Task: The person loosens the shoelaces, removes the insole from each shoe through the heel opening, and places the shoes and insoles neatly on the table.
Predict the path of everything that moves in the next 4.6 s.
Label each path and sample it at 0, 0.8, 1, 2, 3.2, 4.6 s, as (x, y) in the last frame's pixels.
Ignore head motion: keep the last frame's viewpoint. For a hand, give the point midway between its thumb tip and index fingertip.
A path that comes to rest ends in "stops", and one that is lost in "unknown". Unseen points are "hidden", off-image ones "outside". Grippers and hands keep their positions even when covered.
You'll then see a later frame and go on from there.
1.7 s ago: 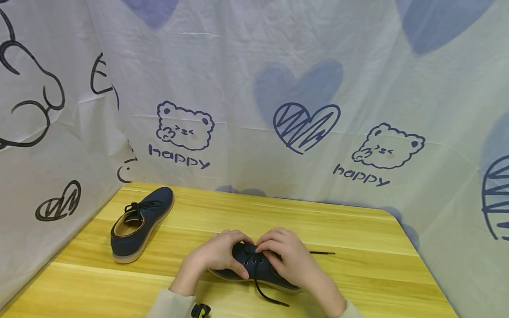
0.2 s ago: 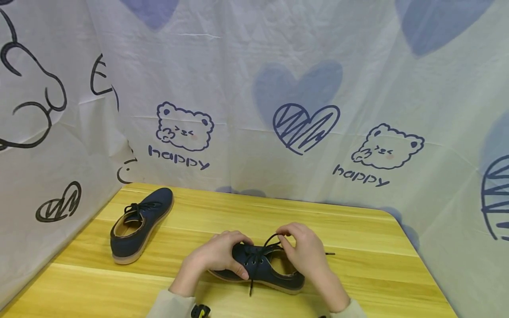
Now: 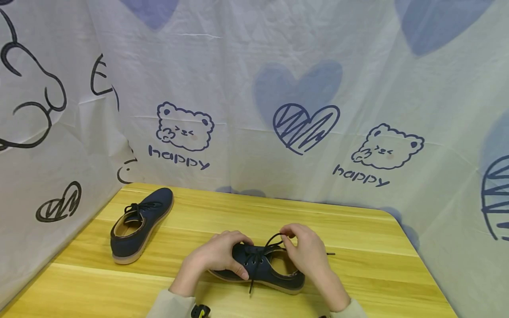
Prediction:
right hand: (278, 231) (271, 231) (267, 236) (262, 246) (276, 237) (263, 247)

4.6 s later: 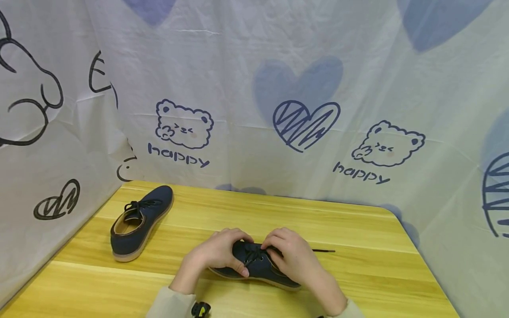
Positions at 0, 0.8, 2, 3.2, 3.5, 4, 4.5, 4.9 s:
navy blue lace-up shoe: (256, 264) (257, 264) (258, 264) (258, 264) (257, 264) (258, 264) (259, 262) (263, 256)
black shoelace: (256, 253) (261, 250) (269, 247) (263, 249) (260, 250) (261, 249) (263, 247) (266, 238)
left hand: (251, 252) (250, 252) (250, 252) (251, 252) (251, 252) (251, 252) (252, 249) (253, 240)
right hand: (263, 245) (271, 238) (298, 226) (275, 231) (267, 243) (269, 243) (272, 240) (277, 241)

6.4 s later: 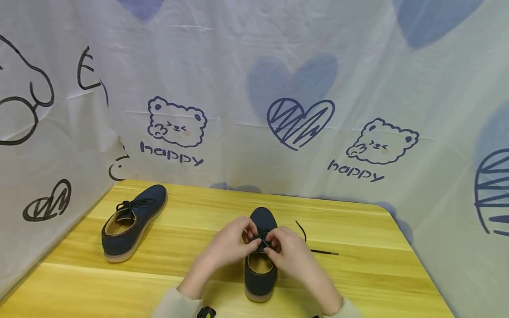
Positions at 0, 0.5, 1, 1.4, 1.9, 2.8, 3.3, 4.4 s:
left hand: (256, 234) (256, 237) (252, 236) (246, 234) (241, 228) (238, 228) (245, 232) (247, 224)
right hand: (264, 242) (265, 242) (270, 239) (275, 237) (281, 233) (280, 233) (273, 237) (276, 238)

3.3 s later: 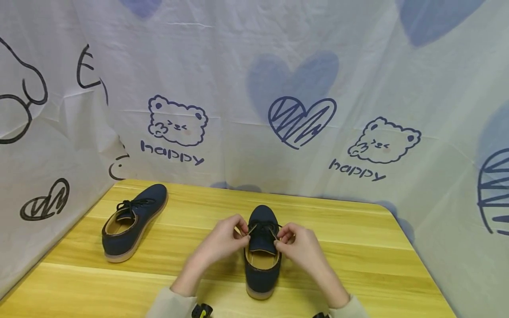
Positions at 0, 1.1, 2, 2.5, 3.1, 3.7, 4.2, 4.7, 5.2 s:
navy blue lace-up shoe: (262, 251) (266, 251) (267, 262) stops
left hand: (246, 232) (248, 224) (249, 237) (252, 248) (250, 251) stops
right hand: (274, 237) (277, 237) (276, 239) (275, 236) (277, 233) (280, 243) (281, 249) (281, 253) (280, 253)

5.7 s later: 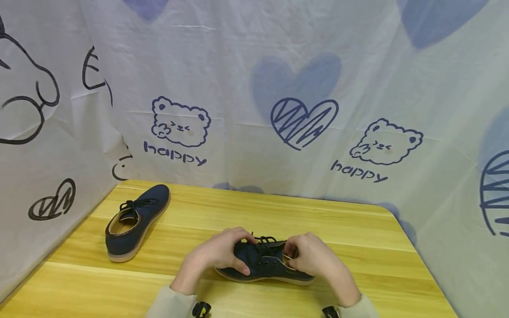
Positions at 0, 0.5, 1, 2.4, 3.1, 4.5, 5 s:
right hand: (283, 255) (285, 254) (283, 253) (285, 254) (285, 253) (282, 243) (284, 243)

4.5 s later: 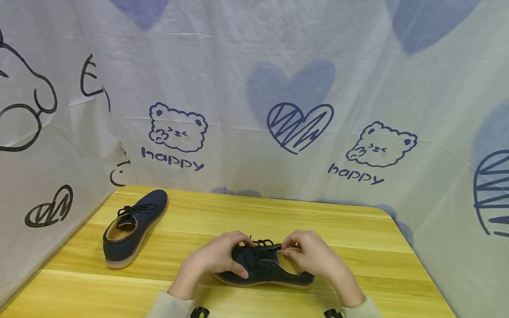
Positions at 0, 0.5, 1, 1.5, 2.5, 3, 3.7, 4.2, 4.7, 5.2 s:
tan insole: (289, 263) (291, 262) (294, 260) (301, 258) (292, 260) (288, 261) (288, 260) (290, 259) (292, 259) (295, 258)
right hand: (280, 247) (281, 247) (287, 246) (298, 244) (286, 259) (288, 264) (290, 260) (294, 259) (299, 259) (304, 259)

